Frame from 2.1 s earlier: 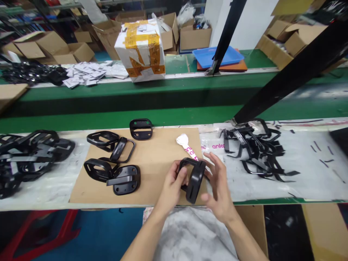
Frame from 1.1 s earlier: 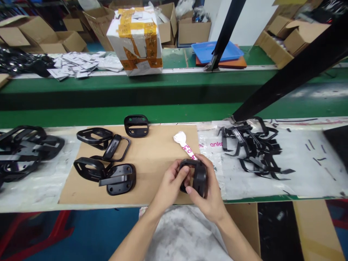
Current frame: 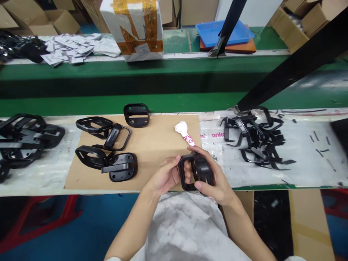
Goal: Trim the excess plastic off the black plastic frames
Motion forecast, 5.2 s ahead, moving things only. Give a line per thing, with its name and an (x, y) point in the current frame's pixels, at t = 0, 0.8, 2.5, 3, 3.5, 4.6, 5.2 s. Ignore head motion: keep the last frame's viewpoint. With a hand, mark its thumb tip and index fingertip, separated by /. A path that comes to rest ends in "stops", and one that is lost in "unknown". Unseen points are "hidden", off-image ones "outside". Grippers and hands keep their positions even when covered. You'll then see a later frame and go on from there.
black plastic frame with handle: (196, 172) (199, 163) (183, 133) (184, 132) (185, 132) (174, 139) (189, 144)
hammer wrapped in white and pink tape: (188, 138) (188, 138) hidden (199, 150) hidden (221, 127) (202, 119)
left hand: (182, 154)/(186, 168) (182, 157)/(186, 164) (174, 133)/(171, 136) (173, 133)/(172, 133) (173, 134)/(172, 133) (177, 144)/(177, 146) (180, 146)/(174, 146)
right hand: (194, 182)/(191, 148) (193, 172)/(197, 142) unknown

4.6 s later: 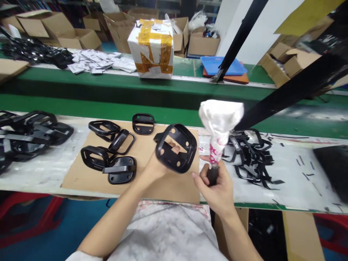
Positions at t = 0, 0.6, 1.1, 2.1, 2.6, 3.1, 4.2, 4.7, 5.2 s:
black plastic frame with handle: (176, 148) (189, 155) (187, 152) (188, 151) (188, 151) (176, 167) (70, 168) (22, 173) (27, 170)
hammer wrapped in white and pink tape: (217, 141) (202, 134) (209, 143) (205, 168) (207, 164) (210, 159) (189, 154) stops
left hand: (178, 153)/(178, 155) (179, 156)/(174, 155) (177, 150)/(176, 150) (177, 151)/(176, 151) (177, 151)/(175, 151) (177, 149)/(179, 151) (56, 150)/(66, 143) (16, 177)/outside (81, 157)/(82, 147)
right hand: (194, 171)/(198, 158) (192, 149)/(197, 156) (209, 162)/(207, 153) (205, 191)/(207, 177) unknown

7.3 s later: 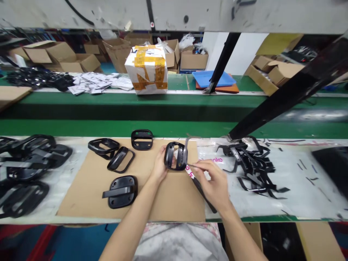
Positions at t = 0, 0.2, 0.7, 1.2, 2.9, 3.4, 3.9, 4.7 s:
black plastic frame with handle: (175, 156) (172, 158) (178, 164) (190, 180) (192, 180) (180, 189) (180, 185) (176, 174)
hammer wrapped in white and pink tape: (191, 174) (191, 174) (191, 174) (191, 174) (191, 174) (191, 174) (191, 174) (197, 165)
thin bent black strip: (188, 151) (173, 158) (177, 164) hidden hidden hidden hidden hidden
left hand: (171, 149)/(171, 151) (169, 148)/(169, 148) (175, 151)/(173, 149) (185, 172)/(183, 170) (182, 185)/(182, 185) unknown
right hand: (197, 167)/(193, 166) (181, 174)/(175, 173) (181, 179)/(173, 176) (185, 189)/(196, 159) (187, 194)/(192, 159) (175, 203)/(170, 174) (176, 199)/(169, 172) (204, 176)/(202, 173)

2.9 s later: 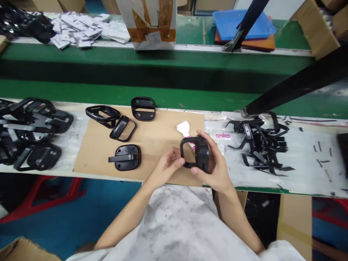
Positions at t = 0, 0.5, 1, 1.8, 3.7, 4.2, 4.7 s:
black plastic frame with handle: (196, 153) (181, 162) (182, 158) (178, 146) (184, 133) (183, 131) (176, 144)
hammer wrapped in white and pink tape: (190, 141) (190, 141) (190, 141) (202, 139) (195, 153) (201, 150) (228, 139)
right hand: (190, 167)/(200, 133) (176, 172)/(174, 147) (177, 169)/(173, 146) (208, 151)/(206, 147) (204, 170)/(204, 158) (203, 169)/(204, 157) (205, 166)/(213, 156)

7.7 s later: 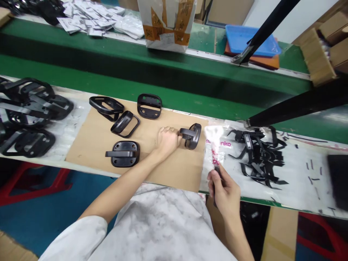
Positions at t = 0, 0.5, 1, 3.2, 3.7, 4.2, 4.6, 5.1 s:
black plastic frame with handle: (190, 136) (190, 136) (172, 143) outside outside outside hidden hidden
black plastic frame with handle: (125, 154) (125, 154) (125, 154) (125, 154) (125, 154) (125, 154) (132, 152) (162, 154)
hammer wrapped in white and pink tape: (215, 153) (198, 160) (206, 151) hidden hidden hidden (204, 151) (205, 154)
left hand: (179, 134)/(177, 135) (179, 133)/(176, 134) (178, 136)/(180, 139) outside outside (55, 156)/(58, 149) (125, 153)/(126, 144) (164, 148)/(164, 148)
right hand: (211, 170)/(210, 161) (199, 172)/(199, 162) (210, 168)/(210, 157) unknown

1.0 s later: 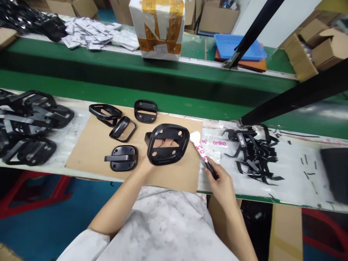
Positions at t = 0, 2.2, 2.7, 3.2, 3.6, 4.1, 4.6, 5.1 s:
black plastic frame with handle: (168, 144) outside outside outside hidden hidden hidden hidden
black plastic frame with handle: (123, 158) (123, 158) (123, 158) (123, 158) (131, 156) (160, 156) (167, 159) (181, 155)
thin bent black strip: hidden hidden hidden hidden hidden (232, 132) (240, 141) (185, 158)
left hand: (173, 138)/(176, 141) outside outside (57, 161)/(59, 155) (123, 156)/(125, 148) (161, 150)/(161, 150) (167, 154)/(167, 150) (174, 146)/(175, 146)

